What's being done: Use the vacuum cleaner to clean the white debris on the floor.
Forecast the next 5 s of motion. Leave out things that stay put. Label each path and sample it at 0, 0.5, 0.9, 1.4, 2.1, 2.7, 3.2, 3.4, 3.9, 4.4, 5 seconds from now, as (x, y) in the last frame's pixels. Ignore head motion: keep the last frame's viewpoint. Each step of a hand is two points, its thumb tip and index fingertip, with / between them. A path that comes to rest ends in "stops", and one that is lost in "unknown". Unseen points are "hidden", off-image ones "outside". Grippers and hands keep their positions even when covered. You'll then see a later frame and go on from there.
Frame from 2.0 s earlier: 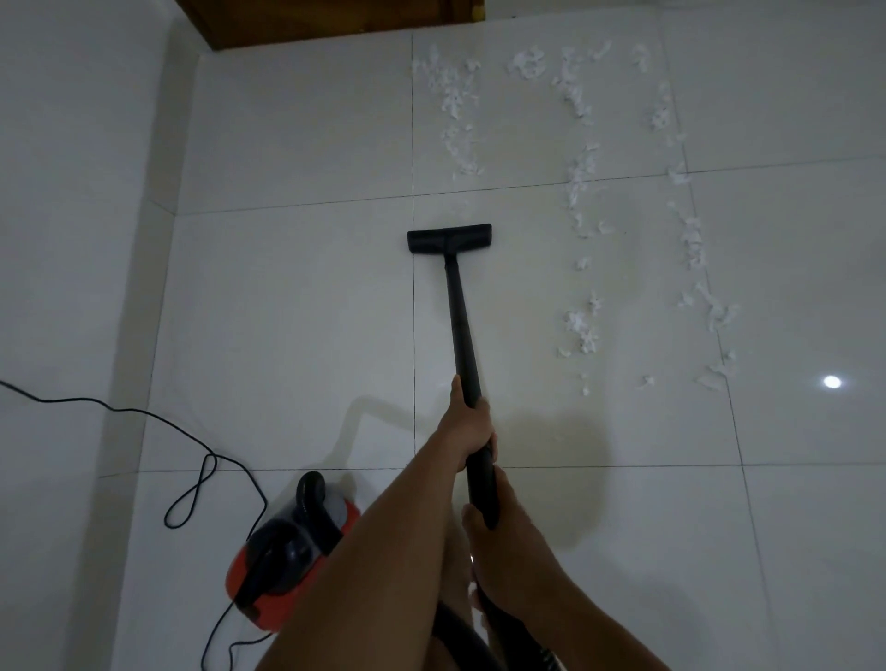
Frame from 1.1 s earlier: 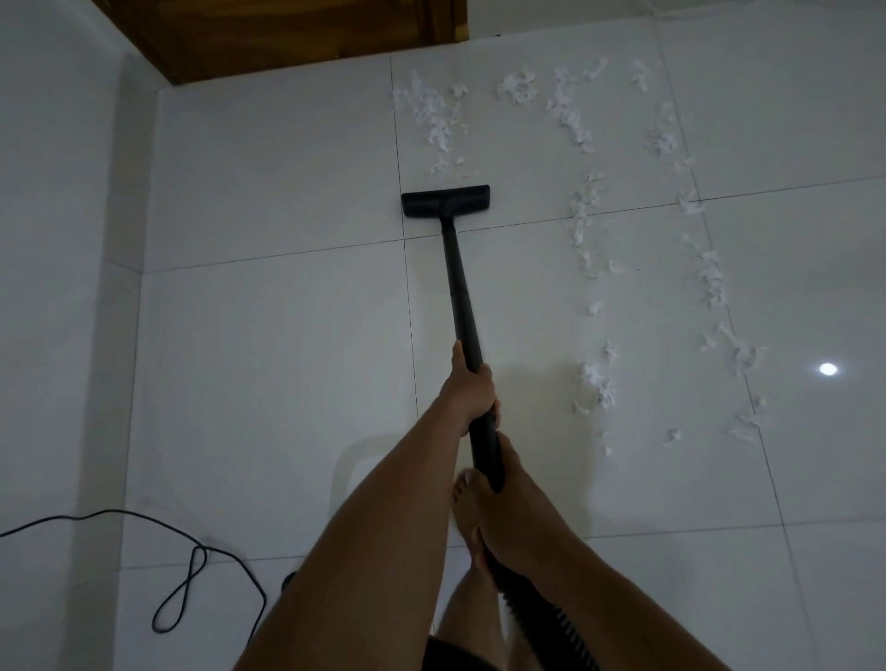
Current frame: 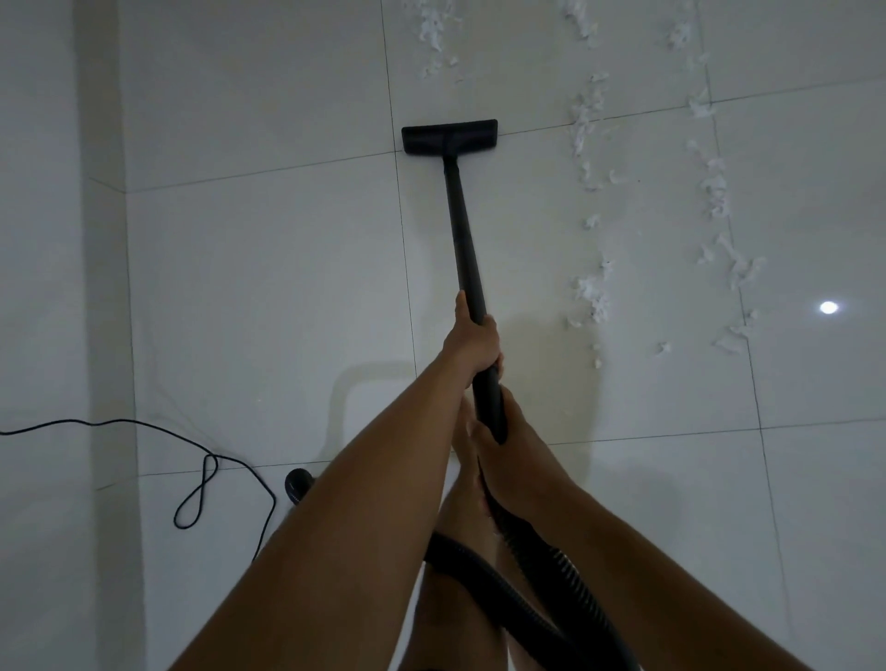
black vacuum wand with floor nozzle: (465, 256) (448, 163) (438, 114) (433, 80) (420, 107) (408, 85) (404, 40) (401, 41) (392, 25) outside outside
left hand: (488, 320)/(461, 292) (471, 238)/(446, 212) (461, 192)/(437, 169) (458, 158)/(432, 140) (446, 184)/(423, 166) (433, 157)/(408, 139) (429, 116)/(404, 101) (429, 121)/(404, 106) (424, 107)/(402, 95) (401, 60)/(388, 55) (380, 6)/outside
right hand: (471, 415)/(482, 381) (446, 308)/(464, 279) (437, 252)/(453, 219) (434, 210)/(449, 201) (425, 231)/(440, 205) (410, 205)/(423, 194) (410, 152)/(417, 138) (405, 159)/(411, 145) (406, 132)/(410, 120) (381, 79)/(386, 77) (355, 21)/(364, 16)

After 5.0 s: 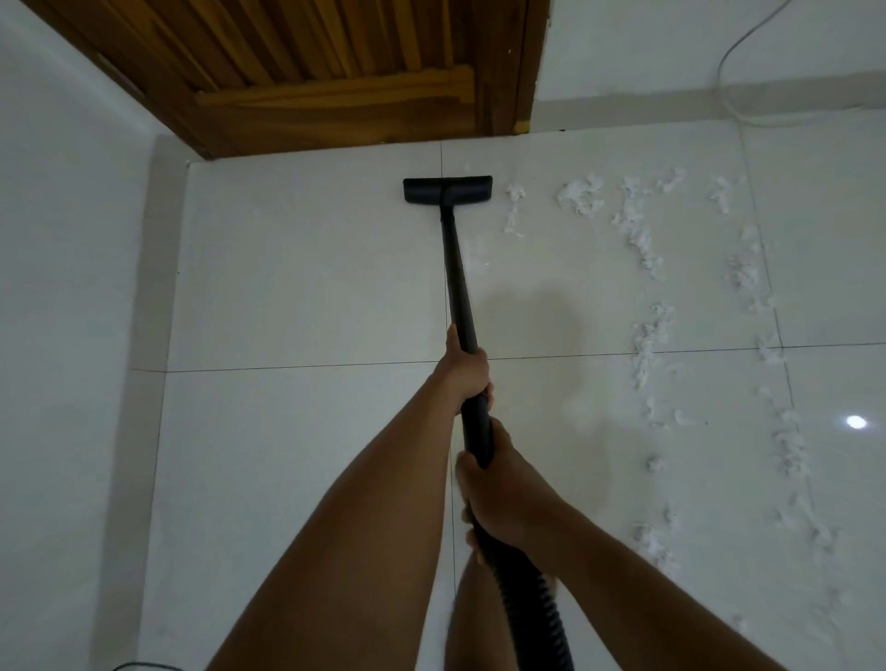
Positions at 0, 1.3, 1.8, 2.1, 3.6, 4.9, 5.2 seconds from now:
black vacuum wand with floor nozzle: (460, 297) (455, 246) (453, 190) (448, 199) (550, 434) (545, 264) (543, 228)
left hand: (474, 353)/(455, 323) (475, 305)/(451, 279) (473, 255)/(452, 230) (466, 264)/(447, 239) (571, 492)/(527, 440) (559, 330)/(526, 294) (555, 296)/(521, 265)
right hand: (464, 451)/(468, 417) (463, 387)/(469, 344) (455, 311)/(471, 278) (445, 326)/(458, 290) (586, 659)/(581, 583) (561, 420)/(558, 387) (562, 366)/(558, 344)

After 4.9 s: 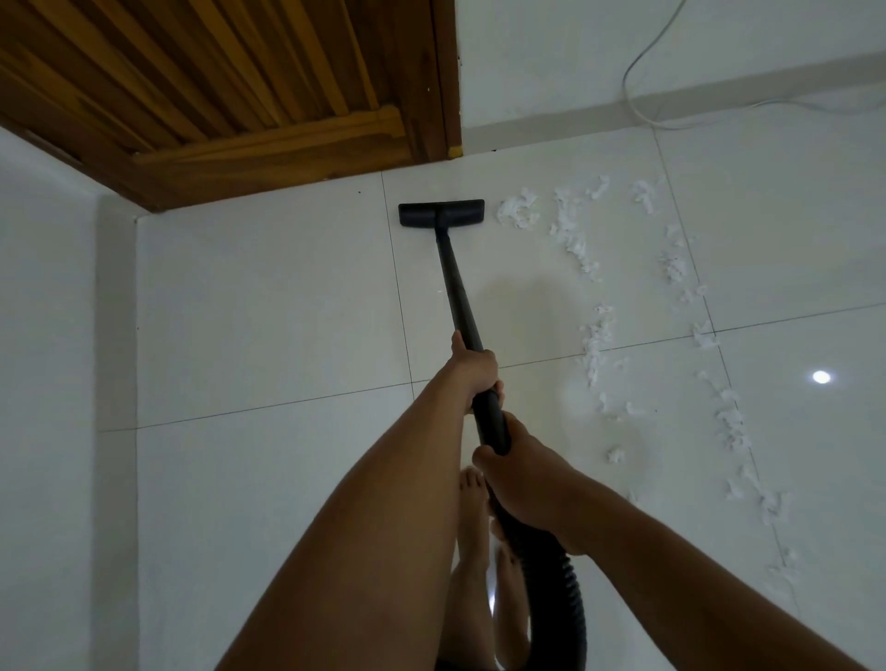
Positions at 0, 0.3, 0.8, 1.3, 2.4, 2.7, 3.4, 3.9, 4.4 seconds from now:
black vacuum wand with floor nozzle: (460, 307) (455, 275) (450, 248) (451, 248) (476, 225) (478, 230) (476, 330) (496, 442) (544, 605)
left hand: (484, 362)/(455, 329) (478, 331)/(449, 303) (474, 297)/(453, 276) (475, 296)/(462, 277) (497, 283)/(474, 262) (498, 286)/(469, 262) (501, 382)/(472, 349) (518, 486)/(486, 451) (569, 636)/(526, 589)
right hand: (477, 454)/(479, 420) (471, 407)/(472, 383) (458, 360)/(459, 348) (460, 356)/(462, 346) (500, 342)/(500, 323) (499, 348)/(502, 312) (504, 479)/(503, 436) (517, 625)/(529, 560) outside

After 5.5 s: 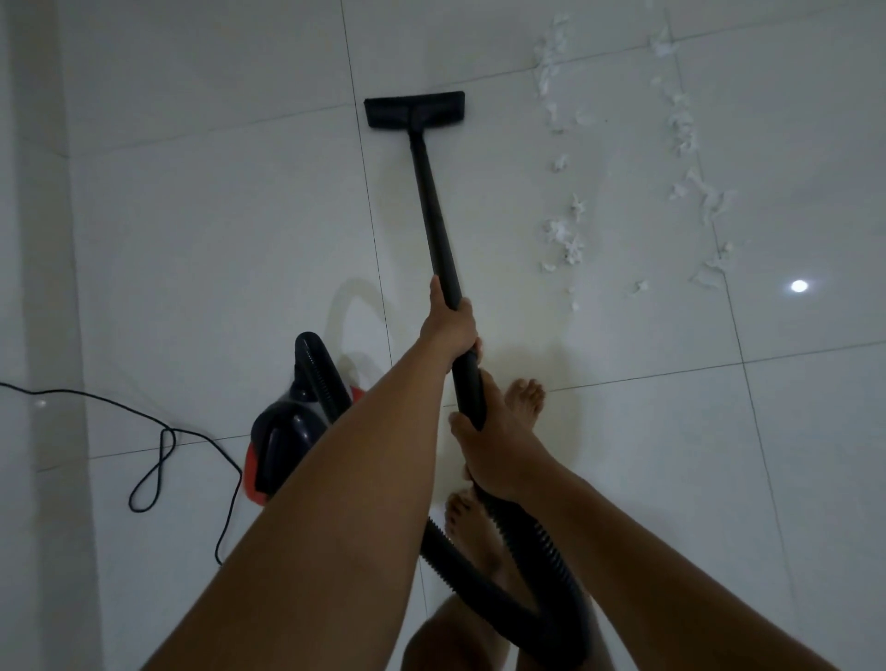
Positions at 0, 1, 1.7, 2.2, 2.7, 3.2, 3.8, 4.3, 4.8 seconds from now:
black vacuum wand with floor nozzle: (439, 245) (499, 446) (565, 542) (519, 495) (519, 506) (510, 587) outside outside (589, 656)
red and black vacuum canister: (289, 440) (289, 440) (319, 474) (318, 470) (322, 484) (322, 484) (332, 544) (341, 554) (351, 543)
left hand: (465, 303)/(435, 277) (523, 495)/(481, 453) (582, 586)/(537, 532) (529, 537)/(500, 497) (527, 541)/(499, 500) (515, 623)/(491, 573) outside outside outside/(551, 623)
right hand: (461, 411)/(481, 364) outside/(545, 603) outside outside/(549, 631) outside/(541, 640) outside outside outside outside

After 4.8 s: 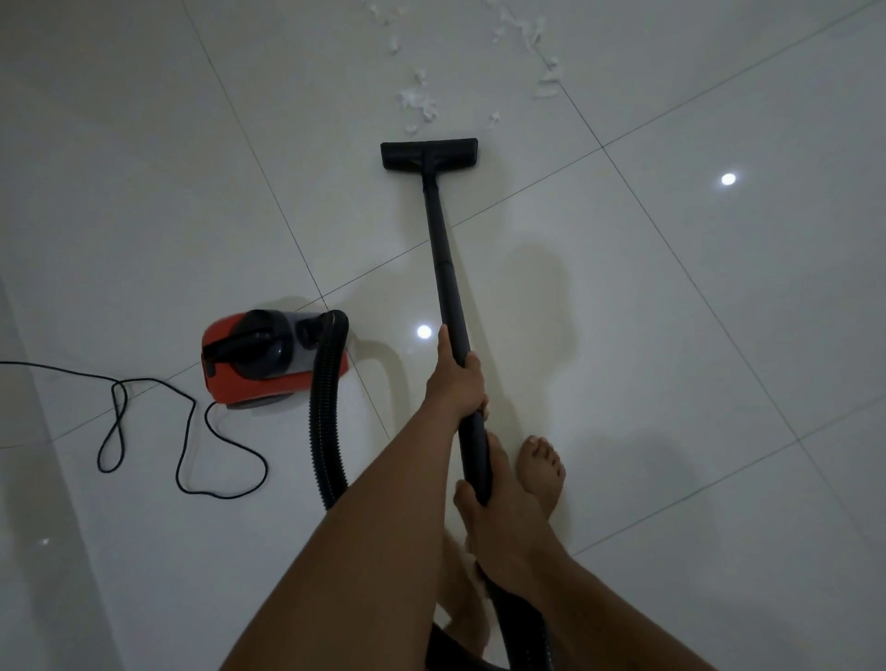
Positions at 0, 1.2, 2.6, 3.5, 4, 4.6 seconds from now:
black vacuum wand with floor nozzle: (450, 293) (467, 227) (465, 159) (452, 167) (373, 270) (338, 390)
red and black vacuum canister: (270, 356) (269, 354) (269, 354) (269, 354) (269, 354) (251, 357)
left hand: (472, 355)/(442, 325) (496, 296)/(462, 270) (490, 224)/(458, 205) (477, 243)/(448, 221) (393, 336)/(377, 301) (343, 447)/(345, 397)
right hand: (460, 473)/(485, 420) (516, 402)/(540, 372) (499, 300)/(510, 261) (482, 318)/(493, 277) (318, 449)/(364, 399) (206, 580)/(281, 530)

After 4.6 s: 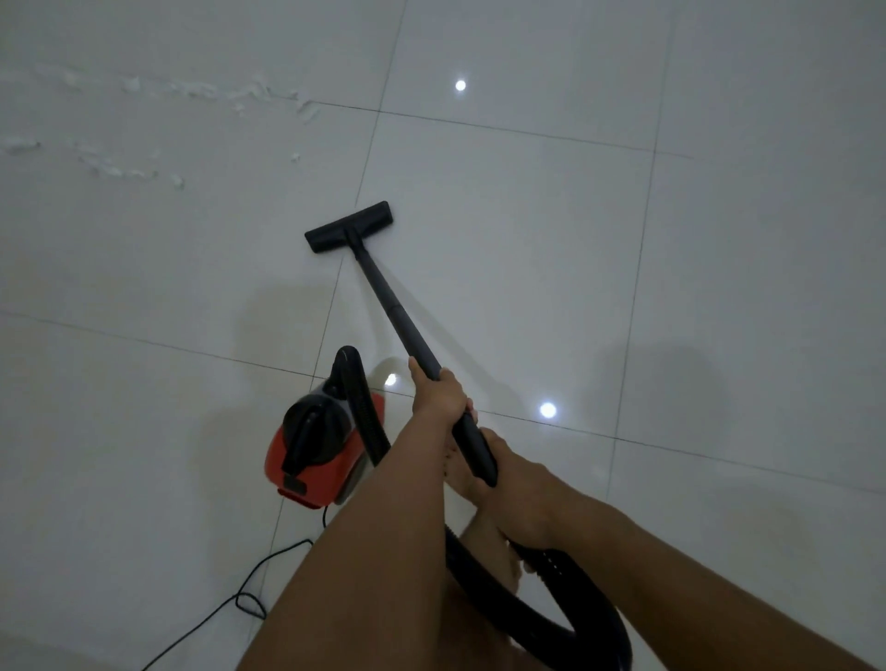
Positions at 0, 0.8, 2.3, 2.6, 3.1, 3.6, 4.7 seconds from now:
black vacuum wand with floor nozzle: (407, 332) (479, 456) (408, 380) (351, 326) (287, 274) (266, 242) (255, 150)
red and black vacuum canister: (318, 443) (320, 468) (320, 468) (314, 449) (313, 434) stops
left hand: (444, 372)/(411, 355) (502, 497)/(468, 459) (445, 416)/(416, 389) (395, 363)/(365, 348) (340, 311)/(315, 303) (325, 272)/(300, 275) (327, 179)/(299, 196)
right hand: (463, 476)/(467, 424) outside/(514, 624) (449, 538)/(456, 492) (402, 461)/(410, 397) (346, 384)/(345, 337) (348, 333)/(328, 291) (343, 170)/(333, 163)

